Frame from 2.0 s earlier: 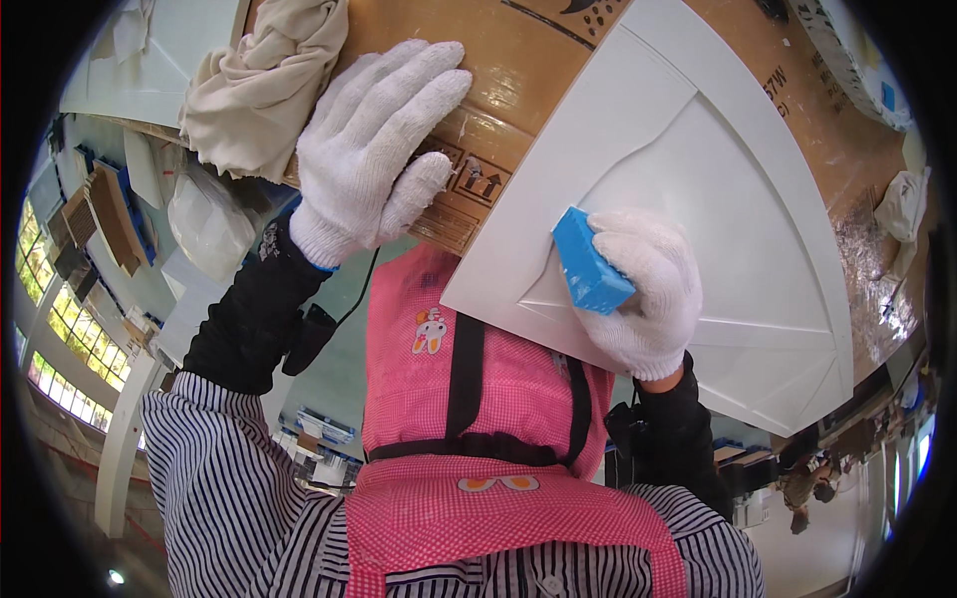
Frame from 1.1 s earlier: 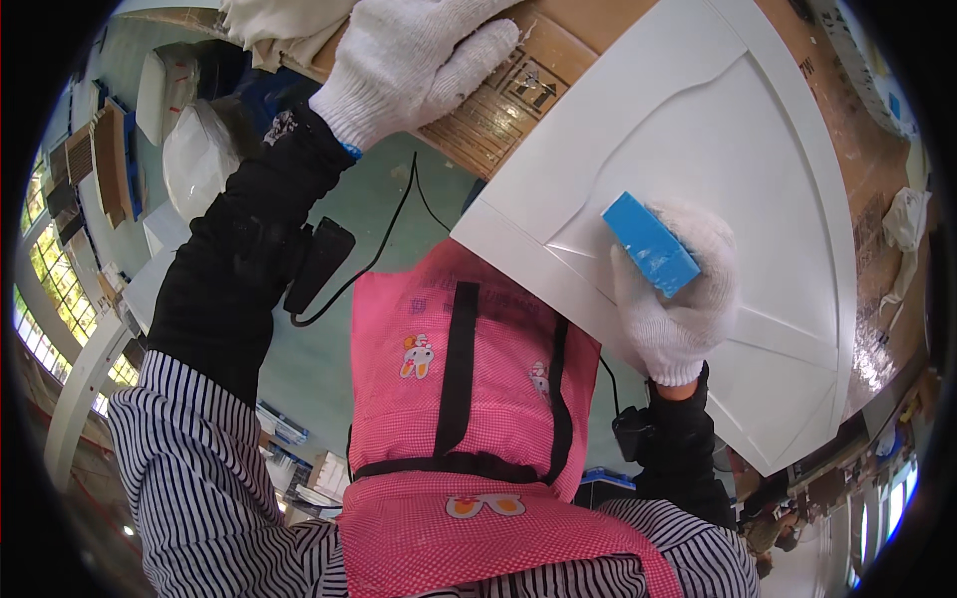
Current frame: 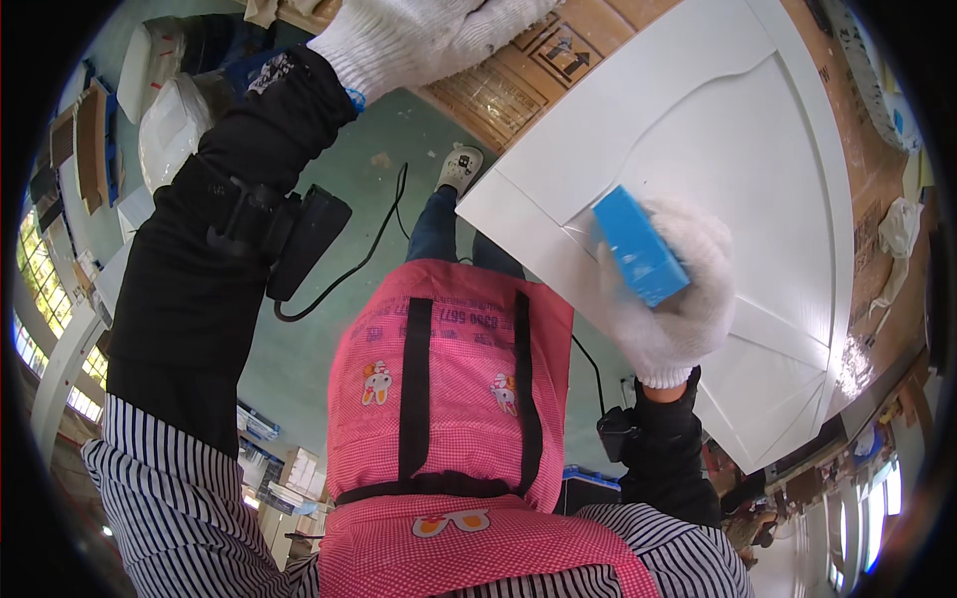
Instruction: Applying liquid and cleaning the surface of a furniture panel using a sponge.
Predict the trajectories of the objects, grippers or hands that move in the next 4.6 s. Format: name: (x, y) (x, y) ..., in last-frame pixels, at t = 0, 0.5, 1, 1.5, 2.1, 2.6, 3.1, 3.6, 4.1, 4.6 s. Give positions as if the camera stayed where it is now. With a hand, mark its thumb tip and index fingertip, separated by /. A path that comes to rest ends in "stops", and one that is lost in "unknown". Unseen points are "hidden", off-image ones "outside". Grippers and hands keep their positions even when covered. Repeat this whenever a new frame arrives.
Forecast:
blue sponge block: (640, 247) (617, 244) (610, 242) (583, 248) (576, 245) (603, 235) (618, 228) (640, 221) (684, 160) (625, 212)
right hand: (605, 253)/(649, 214) (605, 248)/(633, 216) (586, 251)/(620, 213) (570, 270)/(586, 226) (560, 277)/(563, 238) (578, 257)/(600, 218) (608, 221)/(629, 205) (621, 216)/(651, 199) (649, 163)/(697, 133) (608, 219)/(633, 188)

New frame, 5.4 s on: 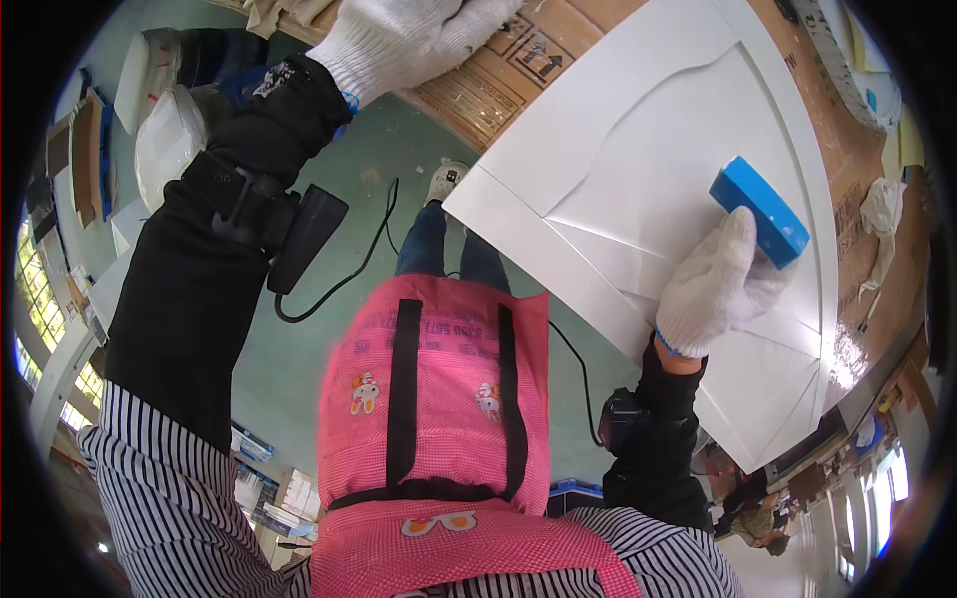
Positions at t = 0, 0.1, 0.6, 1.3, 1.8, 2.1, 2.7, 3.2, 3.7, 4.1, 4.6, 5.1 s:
blue sponge block: (761, 211) (761, 212) (774, 201) (745, 185) (739, 194) (736, 193) (729, 194) (760, 235) (781, 230) (777, 225) (793, 233) (479, 237)
left hand: outside (546, 3)/outside (581, 185)/(635, 91) (467, 299)/(489, 229) (538, 183)/(568, 82) (587, 96)/outside (697, 32)/outside (617, 41)/outside (626, 43)/(691, 10) (380, 283)/(415, 268) (377, 211)/(360, 200) outside
right hand: (714, 212)/(765, 210) (732, 211)/(769, 206) (752, 198)/(785, 202) (723, 183)/(762, 181) (715, 194)/(757, 187) (704, 190)/(754, 185) (697, 187)/(747, 188) (746, 231)/(765, 233) (771, 231)/(783, 231) (771, 229)/(782, 226) (790, 240)/(795, 232) (464, 254)/(501, 204)

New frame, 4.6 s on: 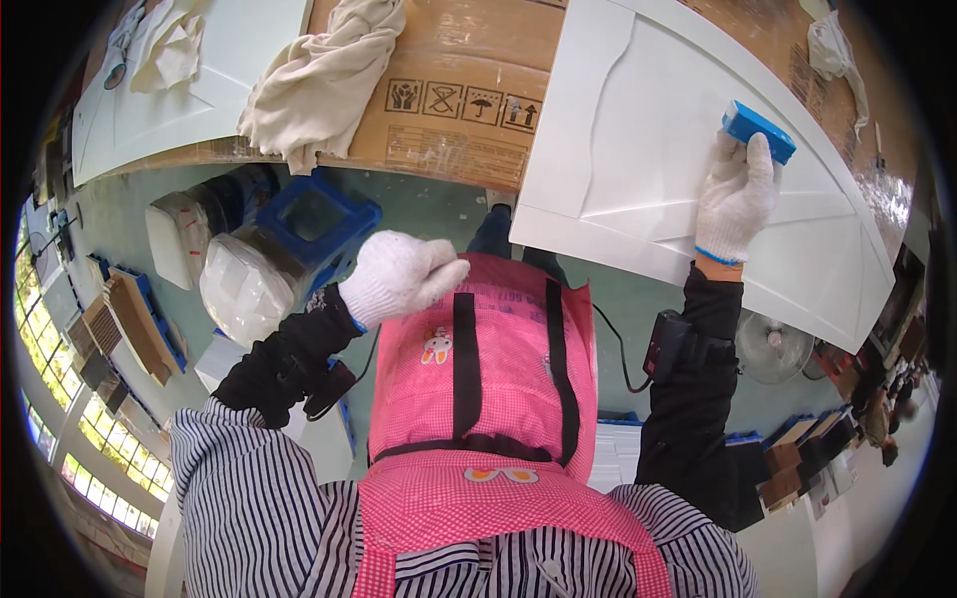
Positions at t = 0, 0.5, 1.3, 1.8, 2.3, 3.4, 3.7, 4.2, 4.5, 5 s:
blue sponge block: (760, 132) (542, 258) (586, 220) (675, 234) (677, 236) (669, 235) (667, 233) (673, 227) (676, 226) (620, 247)
left hand: (458, 270)/(441, 268) (441, 95)/(417, 106) (450, 95)/(431, 100) (533, 229)/(526, 212) (513, 216)/(510, 227) (515, 214)/(504, 232) (536, 220)/(499, 227) (546, 219)/(513, 229) (552, 215)/(512, 222) (458, 186)/(476, 199)
right hand: (759, 140)/(762, 128) (537, 273)/(546, 231) (564, 236)/(578, 198) (662, 245)/(682, 220) (675, 256)/(686, 218) (661, 255)/(675, 218) (655, 253)/(671, 217) (665, 245)/(677, 209) (672, 245)/(684, 212) (595, 268)/(627, 224)

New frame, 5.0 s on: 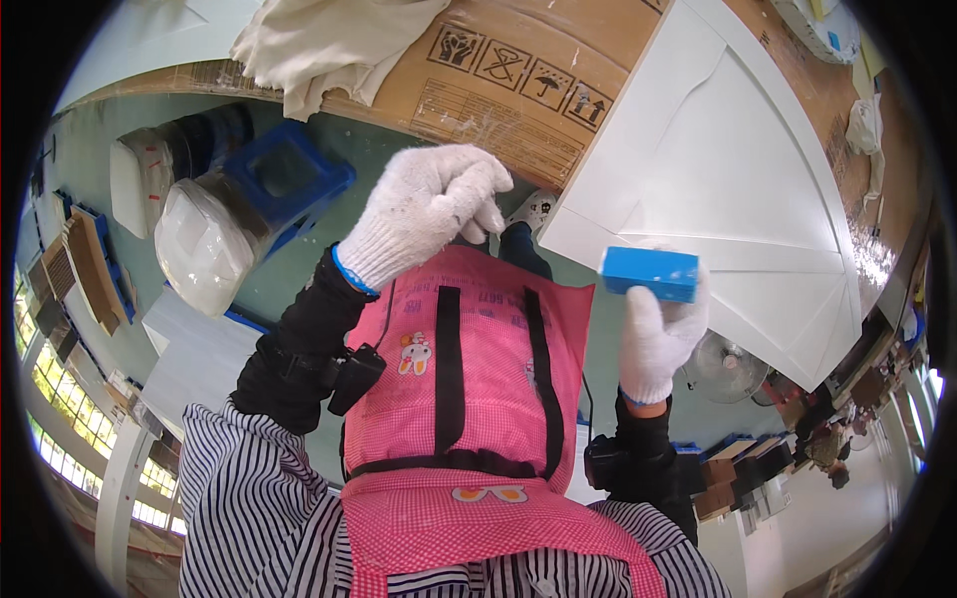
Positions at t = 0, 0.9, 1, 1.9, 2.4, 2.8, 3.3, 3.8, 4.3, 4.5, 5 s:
blue sponge block: (650, 274) (542, 292) (538, 295) (598, 315) (742, 280) (735, 278) (654, 260) (658, 254) (671, 248) (653, 261) (650, 261)
left hand: (492, 169)/(503, 187) (495, 32)/(499, 27) (494, 33)/(497, 25) (489, 44)/(494, 33) (549, 249)/(517, 242) (530, 259)/(508, 256) (499, 40)/(474, 42) (506, 45)/(485, 42) (497, 40)/(479, 35) stops
right hand: (620, 289)/(662, 251) (544, 311)/(545, 277) (546, 315)/(540, 281) (594, 329)/(593, 308) (745, 299)/(748, 275) (735, 296)/(746, 273) (629, 273)/(665, 237) (633, 269)/(668, 230) (642, 259)/(683, 225) (631, 276)/(664, 238) (624, 278)/(659, 240)

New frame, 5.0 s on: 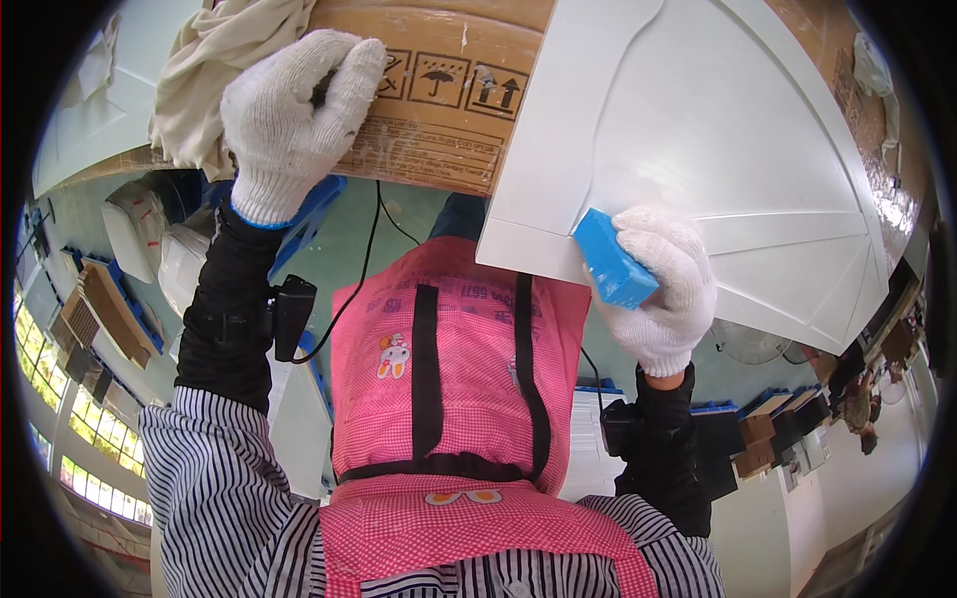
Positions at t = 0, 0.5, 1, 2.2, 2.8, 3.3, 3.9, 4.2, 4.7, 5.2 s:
blue sponge block: (615, 260) (620, 258) (635, 237) outside (435, 185) (721, 341) (707, 431) (693, 431) (754, 421) (797, 397)
left hand: (374, 50)/(357, 50) (372, 51)/(353, 49) (371, 52)/(354, 54) (371, 74)/(373, 62) (322, 68)/(297, 104) (357, 50)/(359, 82) (701, 337)/(720, 317) (725, 329)/(750, 298) (796, 316)/(823, 296) (799, 290)/(830, 267)
right hand: (589, 280)/(619, 236) (592, 276)/(624, 234) (613, 246)/(646, 210) outside (437, 234)/(448, 147) (715, 371)/(720, 314) (708, 437)/(712, 423) (695, 435)/(697, 423) (753, 422)/(755, 415) (797, 399)/(799, 389)

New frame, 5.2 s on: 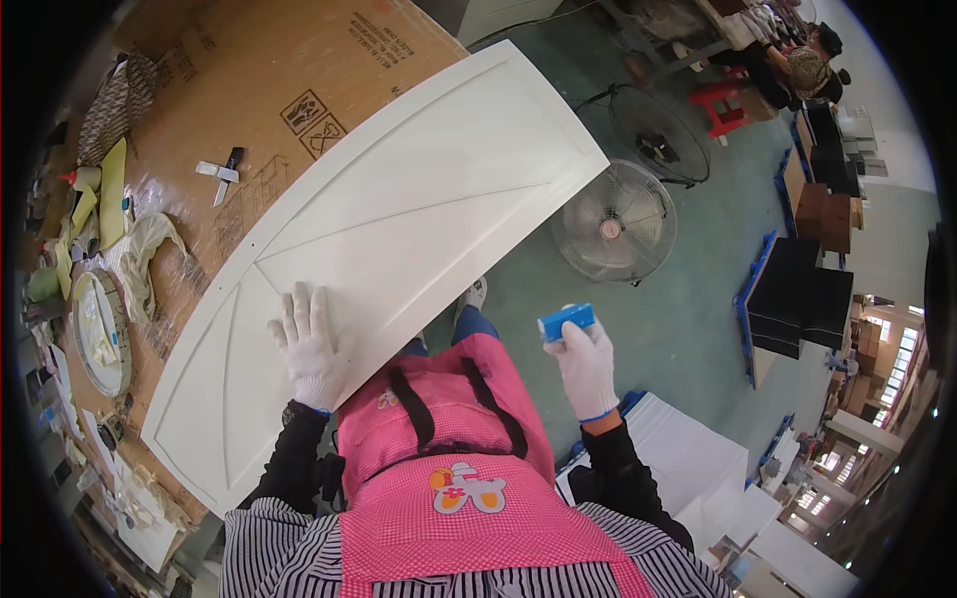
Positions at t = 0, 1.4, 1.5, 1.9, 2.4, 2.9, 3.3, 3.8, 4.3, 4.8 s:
blue sponge block: (567, 321) (484, 317) (482, 325) (573, 218) (575, 69) (578, 49) (540, 58) stops
left hand: (345, 335)/(318, 290) (230, 288)/(212, 281) (231, 285)/(213, 279) (254, 268)/(237, 241) (333, 162)/(310, 138) (337, 166)/(312, 138) (336, 168)/(308, 142) (341, 158)/(309, 139) stops
right hand: (564, 327)/(562, 309) (494, 315)/(473, 307) (490, 323)/(469, 314) (577, 220)/(565, 199) (582, 66)/(571, 68) (574, 53)/(574, 47) (534, 65)/(536, 51) stops

